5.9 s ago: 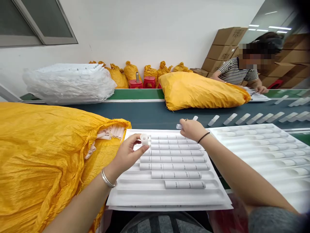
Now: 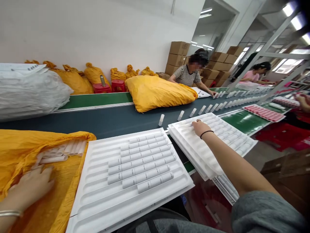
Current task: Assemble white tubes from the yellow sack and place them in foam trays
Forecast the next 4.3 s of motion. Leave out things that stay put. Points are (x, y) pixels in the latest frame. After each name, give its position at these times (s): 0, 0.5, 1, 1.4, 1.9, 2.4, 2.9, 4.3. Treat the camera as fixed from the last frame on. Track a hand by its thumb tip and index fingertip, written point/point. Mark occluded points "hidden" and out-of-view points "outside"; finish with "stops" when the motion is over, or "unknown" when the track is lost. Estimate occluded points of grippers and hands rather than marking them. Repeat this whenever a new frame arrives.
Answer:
plain white tube: hidden hidden (42, 178) (75, 188) (109, 188) (107, 192) (106, 175) hidden
short white tube base: hidden hidden (157, 131) (121, 168) (117, 183) (122, 179) (127, 164) hidden
short white tube base: hidden hidden hidden (146, 130) (146, 130) (146, 130) (146, 130) (152, 121)
right hand: (197, 124)/(194, 125) (157, 136)/(159, 135) (160, 134)/(159, 132) (128, 170)/(119, 164) (125, 188)/(110, 187) (128, 184)/(118, 181) (133, 167)/(128, 158) (151, 124)/(153, 122)

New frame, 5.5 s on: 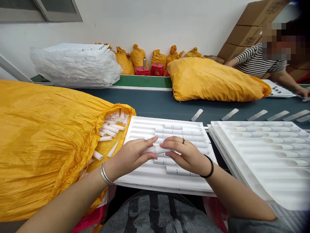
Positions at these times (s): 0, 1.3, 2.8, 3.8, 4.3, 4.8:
plain white tube: hidden (110, 134) (147, 148) (142, 150) hidden hidden
short white tube base: (197, 115) (187, 115) (162, 145) (155, 148) hidden hidden
short white tube base: hidden hidden (198, 117) (198, 117) (182, 110) (174, 125)
left hand: (155, 157)/(158, 137) (109, 138)/(110, 138) (148, 155)/(153, 143) (146, 157)/(150, 137) (103, 134)/(104, 134) (105, 134)/(107, 134)
right hand: (168, 154)/(161, 147) (186, 117)/(191, 119) (166, 150)/(158, 141) (158, 153)/(153, 145) (179, 115)/(180, 113) (174, 123)/(174, 123)

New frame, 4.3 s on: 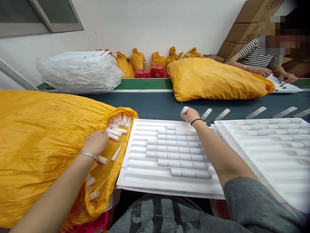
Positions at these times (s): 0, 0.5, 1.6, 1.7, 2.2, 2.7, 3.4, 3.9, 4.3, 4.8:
plain white tube: hidden (110, 131) (146, 145) (146, 146) (145, 151) hidden hidden hidden hidden hidden
short white tube base: (185, 111) (177, 126) (156, 144) (156, 144) (152, 150) hidden hidden hidden hidden hidden
plain white tube: (102, 159) (102, 159) (102, 159) (102, 159) (102, 159) (105, 156) (136, 145) (148, 150) (147, 157) (145, 155)
short white tube base: (206, 114) (206, 114) (206, 114) (206, 114) (206, 114) (180, 112) (208, 133) (169, 145) (163, 153) (155, 152)
left hand: (107, 137)/(107, 138) (109, 137)/(111, 137) (145, 151)/(146, 143) (146, 151)/(147, 140) (147, 155)/(148, 134) (102, 158)/(104, 157) (136, 147)/(137, 141) (147, 156)/(150, 145) (151, 163)/(154, 153) (146, 160)/(144, 135)
right hand: (181, 116)/(182, 114) (177, 124)/(177, 124) (160, 142)/(156, 141) (160, 140)/(156, 142) (154, 156)/(149, 145) (177, 116)/(179, 113) (206, 134)/(203, 132) (180, 150)/(173, 142) (171, 156)/(162, 149) (154, 152)/(154, 145)

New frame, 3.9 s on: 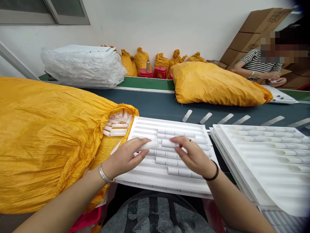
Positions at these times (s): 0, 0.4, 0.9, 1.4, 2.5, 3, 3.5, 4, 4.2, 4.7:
plain white tube: (149, 145) (149, 151) (146, 150) hidden hidden hidden hidden hidden hidden hidden
short white tube base: (169, 143) (163, 150) (154, 148) hidden hidden hidden hidden hidden hidden hidden
plain white tube: hidden hidden hidden (119, 136) (151, 145) (149, 146) (161, 117) hidden hidden hidden
short white tube base: (187, 116) (187, 116) (187, 116) (174, 114) (167, 144) (158, 145) (165, 118) hidden hidden hidden
plain white tube: hidden hidden hidden hidden hidden hidden (122, 125) (125, 129) (135, 131) (132, 132)
short white tube base: hidden hidden hidden hidden (180, 116) (180, 116) (170, 121) (165, 123) (160, 130) (155, 133)
left hand: (147, 151)/(151, 142) (150, 158)/(154, 149) (146, 156)/(146, 132) (116, 138)/(116, 138) (151, 150)/(156, 142) (147, 153)/(154, 137) (128, 130)/(129, 124) (125, 131)/(126, 126) (135, 134)/(137, 129) (136, 132)/(129, 130)
right hand: (180, 148)/(174, 140) (170, 153)/(163, 145) (154, 149)/(154, 143) (177, 115)/(181, 116) (172, 147)/(166, 140) (163, 143)/(158, 141) (164, 122)/(163, 118) (164, 124)/(166, 125) (163, 132)/(162, 131) (157, 134)/(153, 130)

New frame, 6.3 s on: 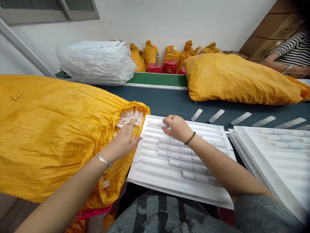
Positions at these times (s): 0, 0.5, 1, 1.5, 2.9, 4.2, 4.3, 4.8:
plain white tube: hidden (127, 132) (147, 136) (150, 144) hidden hidden hidden hidden
short white tube base: (197, 115) (182, 118) (181, 141) (185, 150) hidden hidden hidden hidden
plain white tube: hidden hidden hidden hidden (114, 135) (145, 141) (144, 141) (149, 140)
short white tube base: hidden (180, 113) (180, 113) (180, 113) (169, 111) (161, 137) (160, 137) (159, 138)
left hand: (140, 138)/(138, 123) (127, 137)/(127, 135) (152, 140)/(141, 120) (156, 149)/(154, 143) (114, 133)/(116, 135) (149, 144)/(155, 138) (150, 145)/(154, 138) (148, 145)/(153, 130)
right hand: (165, 128)/(164, 124) (181, 120)/(181, 120) (176, 139)/(169, 133) (176, 146)/(168, 138) (169, 113)/(173, 114) (166, 140)/(159, 134) (165, 141)/(158, 133) (159, 132)/(164, 142)

